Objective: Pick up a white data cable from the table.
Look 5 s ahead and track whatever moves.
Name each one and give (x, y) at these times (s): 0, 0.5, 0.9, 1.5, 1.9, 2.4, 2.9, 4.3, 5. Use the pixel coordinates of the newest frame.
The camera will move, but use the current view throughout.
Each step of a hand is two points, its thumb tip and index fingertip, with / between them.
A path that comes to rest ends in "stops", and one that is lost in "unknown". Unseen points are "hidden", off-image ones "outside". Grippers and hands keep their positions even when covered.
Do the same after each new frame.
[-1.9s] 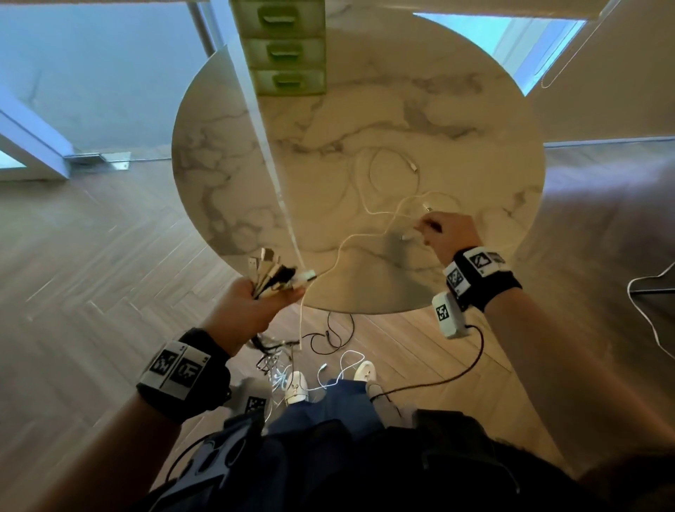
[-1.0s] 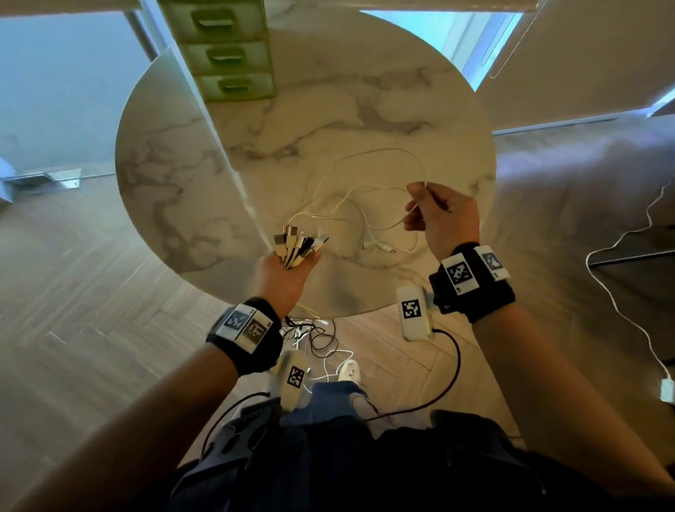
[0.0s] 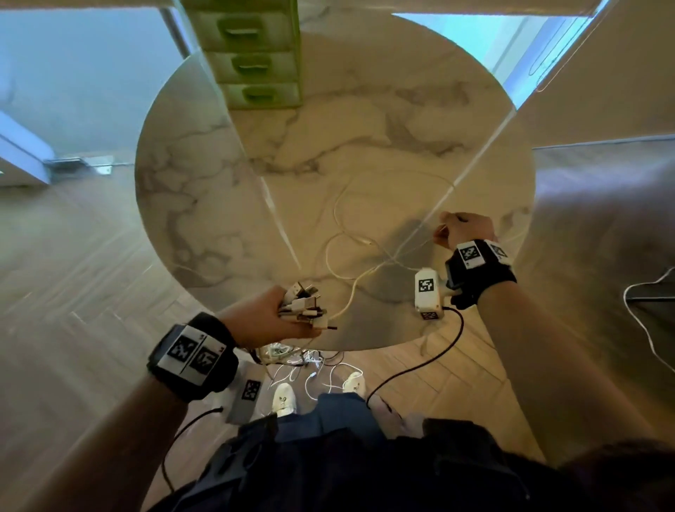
bundle of black and white data cables: (299, 312) (274, 320) (298, 365) (260, 433) (267, 385) (304, 374) (310, 263) (313, 369) (275, 330)
white data cable: (378, 234) (368, 277) (363, 293) (366, 291) (339, 369) hidden hidden hidden hidden
left hand: (320, 331)/(306, 327) (297, 328)/(287, 338) (321, 378)/(306, 384) (254, 459)/(240, 455) (299, 381)/(295, 396) (353, 403)/(335, 396) (342, 382)/(292, 411) (342, 397)/(342, 382) (320, 363)/(297, 363)
right hand: (440, 215)/(436, 225) (417, 244)/(436, 242) (393, 309)/(399, 304) (448, 269)/(445, 259) (363, 325)/(351, 316) (320, 395)/(300, 345) (321, 449)/(329, 435) (290, 409)/(314, 324) (268, 397)/(266, 399)

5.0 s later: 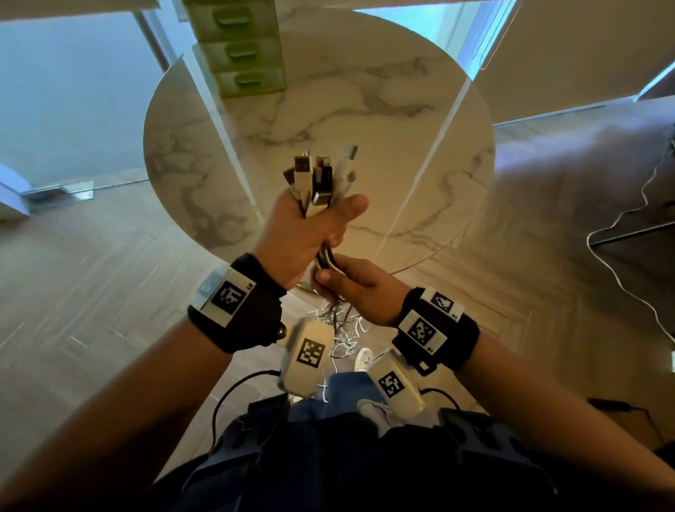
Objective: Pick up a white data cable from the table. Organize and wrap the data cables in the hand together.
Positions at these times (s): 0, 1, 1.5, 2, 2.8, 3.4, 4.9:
bundle of black and white data cables: (321, 201) (354, 216) (357, 229) (351, 150) (340, 142) (359, 202) (352, 221)
left hand: (363, 206)/(346, 207) (384, 240)/(358, 246) (362, 243)/(341, 251) (355, 141)/(335, 100) (337, 127)/(316, 88) (360, 202)/(334, 212) (346, 221)/(316, 221)
right hand: (317, 274)/(315, 278) (345, 320)/(349, 328) (363, 286)/(366, 284) (346, 325)/(355, 337) (357, 363)/(368, 322) (328, 270)/(334, 273) (345, 319)/(348, 321)

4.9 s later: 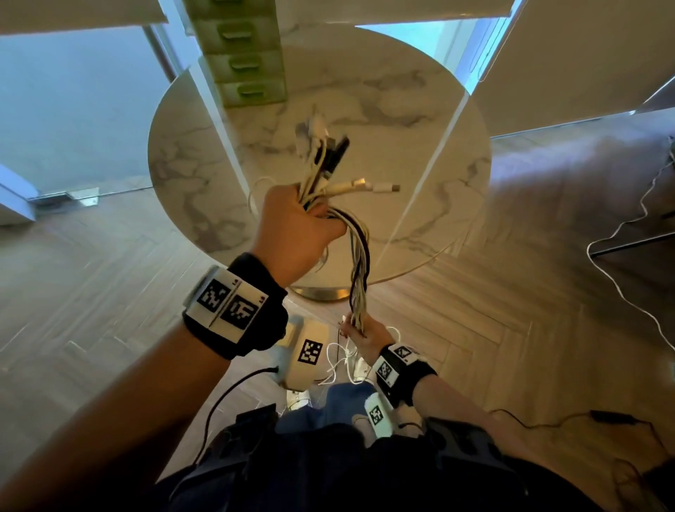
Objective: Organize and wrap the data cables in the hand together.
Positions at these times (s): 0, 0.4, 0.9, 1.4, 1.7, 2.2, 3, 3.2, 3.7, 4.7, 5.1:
bundle of black and white data cables: (348, 226) (358, 241) (358, 222) (378, 227) (380, 224) (376, 202) (287, 148) (280, 150) (280, 148) (318, 172) (325, 155)
left hand: (340, 224)/(309, 223) (366, 264)/(356, 252) (377, 237)/(372, 253) (401, 238)/(404, 219) (418, 228)/(406, 219) (412, 214)/(407, 193) (320, 153)/(306, 158) (312, 164)/(296, 158) (314, 162)/(294, 161) (303, 137)/(268, 98) (335, 167)/(327, 176)
right hand: (342, 324)/(344, 325) (350, 346)/(369, 300) (372, 228)/(387, 181) (354, 204)/(364, 205) (375, 159)/(346, 174) (360, 151)/(342, 159) (298, 123)/(287, 109) (302, 134)/(295, 121) (293, 127)/(287, 121) (324, 175)/(326, 182) (328, 151)/(326, 161)

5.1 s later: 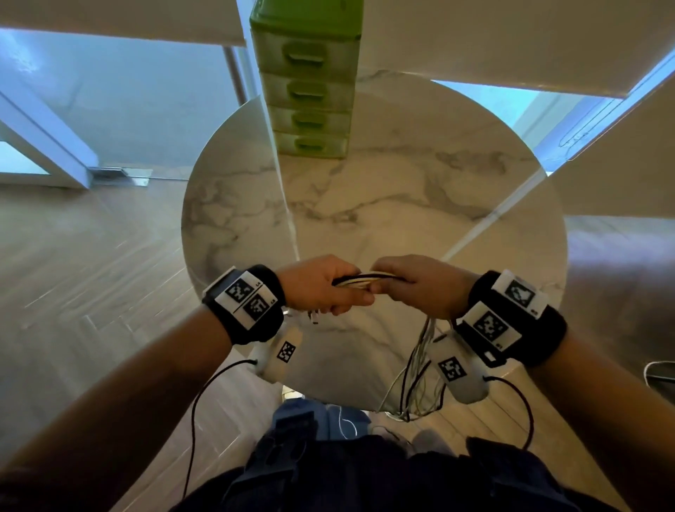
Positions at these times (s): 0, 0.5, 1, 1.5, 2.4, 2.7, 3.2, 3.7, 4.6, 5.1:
bundle of black and white data cables: (364, 280) (370, 239) (344, 212) (341, 243) (369, 248) (359, 248) (364, 231) (318, 273) (298, 283) (308, 298)
left hand: (372, 298)/(360, 302) (367, 277)/(362, 295) (333, 215)/(340, 221) (341, 259)/(320, 222) (312, 256)/(315, 254) (377, 270)/(369, 231) (358, 259)/(343, 281) (321, 252)/(337, 223) (282, 278)/(302, 247) (319, 291)/(311, 306)
right hand: (368, 281)/(363, 286) (379, 231)/(372, 236) (355, 221)/(348, 233) (359, 239)/(345, 234) (376, 247)/(371, 252) (363, 250)/(356, 254) (373, 222)/(368, 233) (323, 278)/(320, 267) (348, 290)/(312, 270) (313, 275)/(297, 271)

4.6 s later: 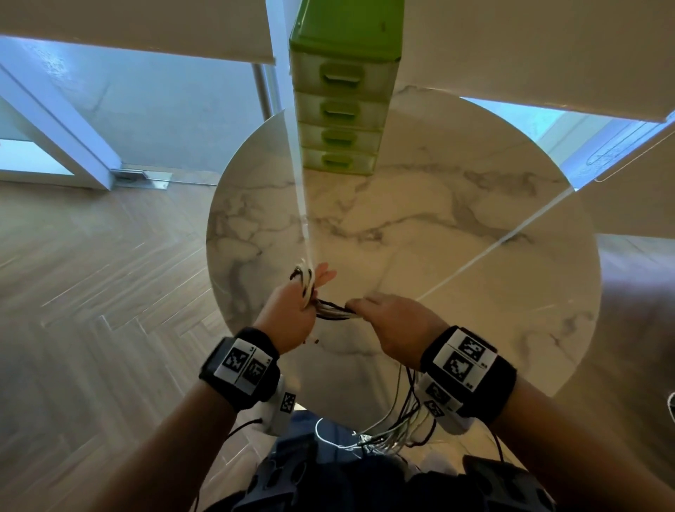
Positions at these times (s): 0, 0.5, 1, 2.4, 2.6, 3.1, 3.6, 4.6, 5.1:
bundle of black and white data cables: (325, 306) (340, 329) (342, 299) (317, 302) (325, 302) (347, 344) (353, 317) (326, 279) (344, 319)
left hand: (309, 300)/(330, 269) (356, 326)/(345, 339) (332, 272)/(339, 301) (303, 298)/(320, 276) (318, 314)/(338, 280) (368, 372)/(364, 359) (351, 332)/(355, 328) (319, 236)/(328, 241) (357, 317)/(361, 319)
right hand: (377, 317)/(341, 294) (344, 302)/(328, 297) (353, 282)/(344, 279) (380, 327)/(353, 326) (386, 330)/(354, 331) (362, 320)/(342, 298) (360, 309)/(337, 297) (361, 369)/(360, 346) (376, 350)/(347, 334)

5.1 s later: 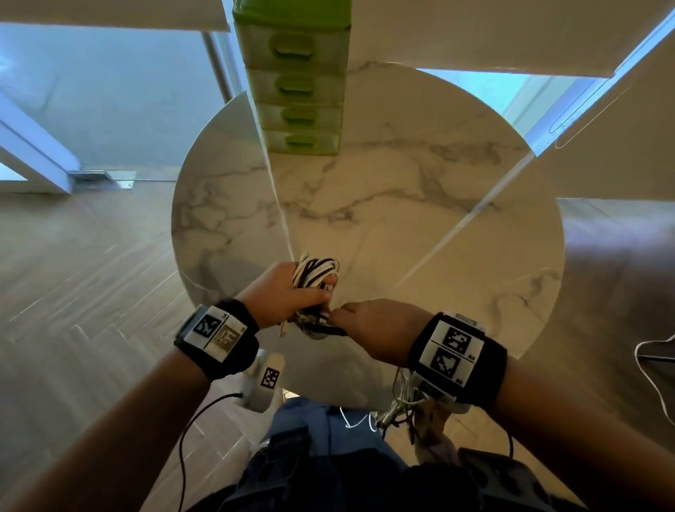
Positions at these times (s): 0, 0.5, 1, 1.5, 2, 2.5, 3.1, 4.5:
bundle of black and white data cables: (315, 296) (311, 294) (335, 329) (329, 298) (319, 287) (322, 256) (362, 269) (334, 268)
left hand: (329, 293)/(331, 294) (317, 309)/(333, 285) (328, 338)/(343, 328) (320, 309)/(331, 301) (301, 281)/(306, 279) (303, 241)/(298, 245) (346, 254)/(346, 253) (319, 270)/(326, 262)
right hand: (349, 323)/(321, 311) (345, 316)/(304, 318) (330, 308)/(324, 284) (330, 280)/(318, 264) (340, 294)/(319, 257) (345, 300)/(342, 304) (355, 344)/(363, 346) (352, 289)/(350, 274)

